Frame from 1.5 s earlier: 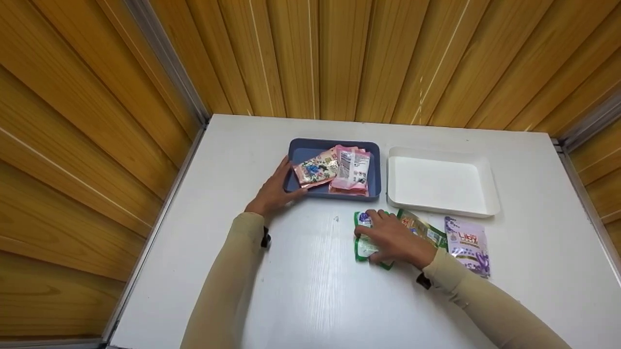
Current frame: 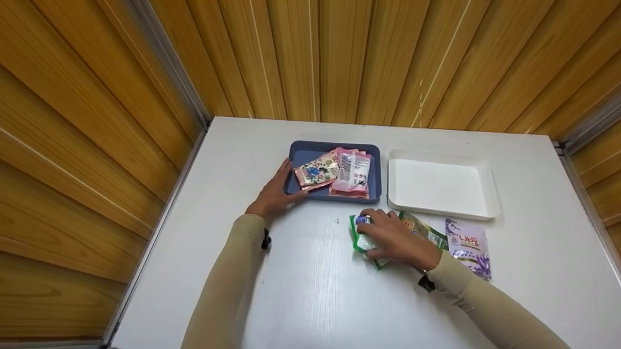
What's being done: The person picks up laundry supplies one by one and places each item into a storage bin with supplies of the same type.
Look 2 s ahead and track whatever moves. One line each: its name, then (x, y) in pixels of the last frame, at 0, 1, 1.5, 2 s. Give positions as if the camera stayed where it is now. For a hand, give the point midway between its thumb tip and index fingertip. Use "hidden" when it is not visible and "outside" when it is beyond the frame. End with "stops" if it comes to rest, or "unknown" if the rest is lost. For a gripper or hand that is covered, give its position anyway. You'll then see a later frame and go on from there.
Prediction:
green and white detergent pouch: (370, 239) (366, 222) (363, 212) (359, 200)
right hand: (365, 246) (364, 230) (361, 221) (356, 210)

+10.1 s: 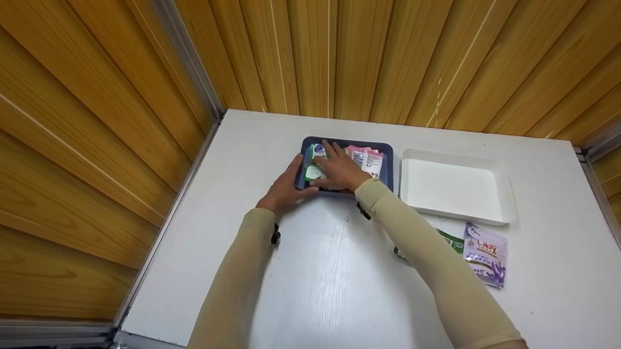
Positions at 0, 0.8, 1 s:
right hand: (317, 175) (326, 167) (334, 165)

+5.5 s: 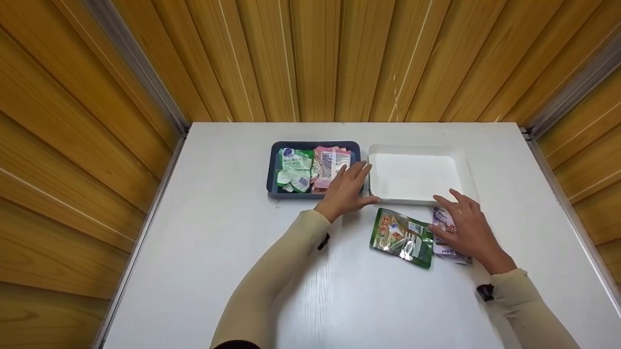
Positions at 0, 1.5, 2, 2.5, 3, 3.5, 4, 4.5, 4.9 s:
right hand: (438, 215) (444, 233) (450, 236) stops

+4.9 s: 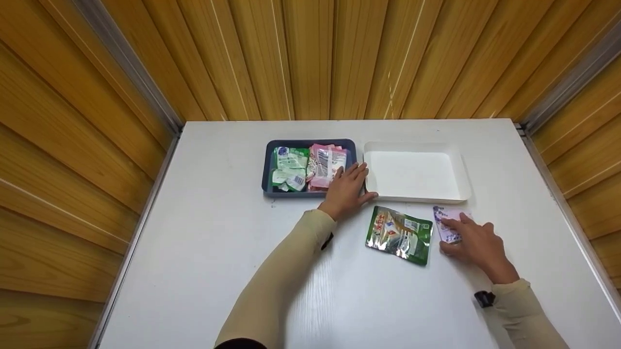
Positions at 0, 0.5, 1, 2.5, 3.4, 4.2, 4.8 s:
lavender purple detergent pouch: (454, 231) (455, 229) (456, 228) (473, 224) (490, 218) (500, 210) (501, 196)
right hand: (447, 236) (449, 237) (454, 235) (476, 233) (494, 226) (505, 220) (503, 206)

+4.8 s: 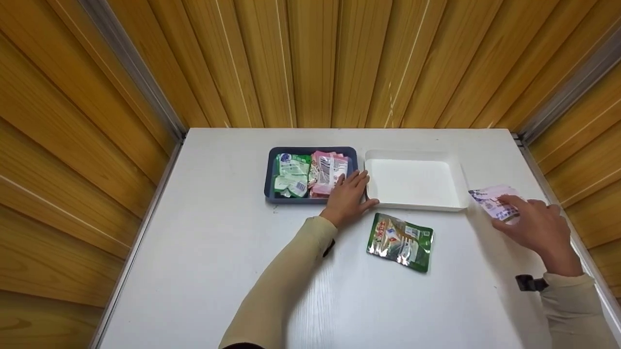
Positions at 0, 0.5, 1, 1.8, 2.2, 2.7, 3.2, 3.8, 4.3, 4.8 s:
lavender purple detergent pouch: (500, 204) (491, 195) (482, 189) (470, 186) (466, 185) (457, 183) (450, 181) (445, 180) (440, 179) (438, 179)
right hand: (502, 214) (496, 206) (490, 199) (477, 196) (472, 195) (463, 194) (455, 193) (450, 192) (446, 191) (444, 190)

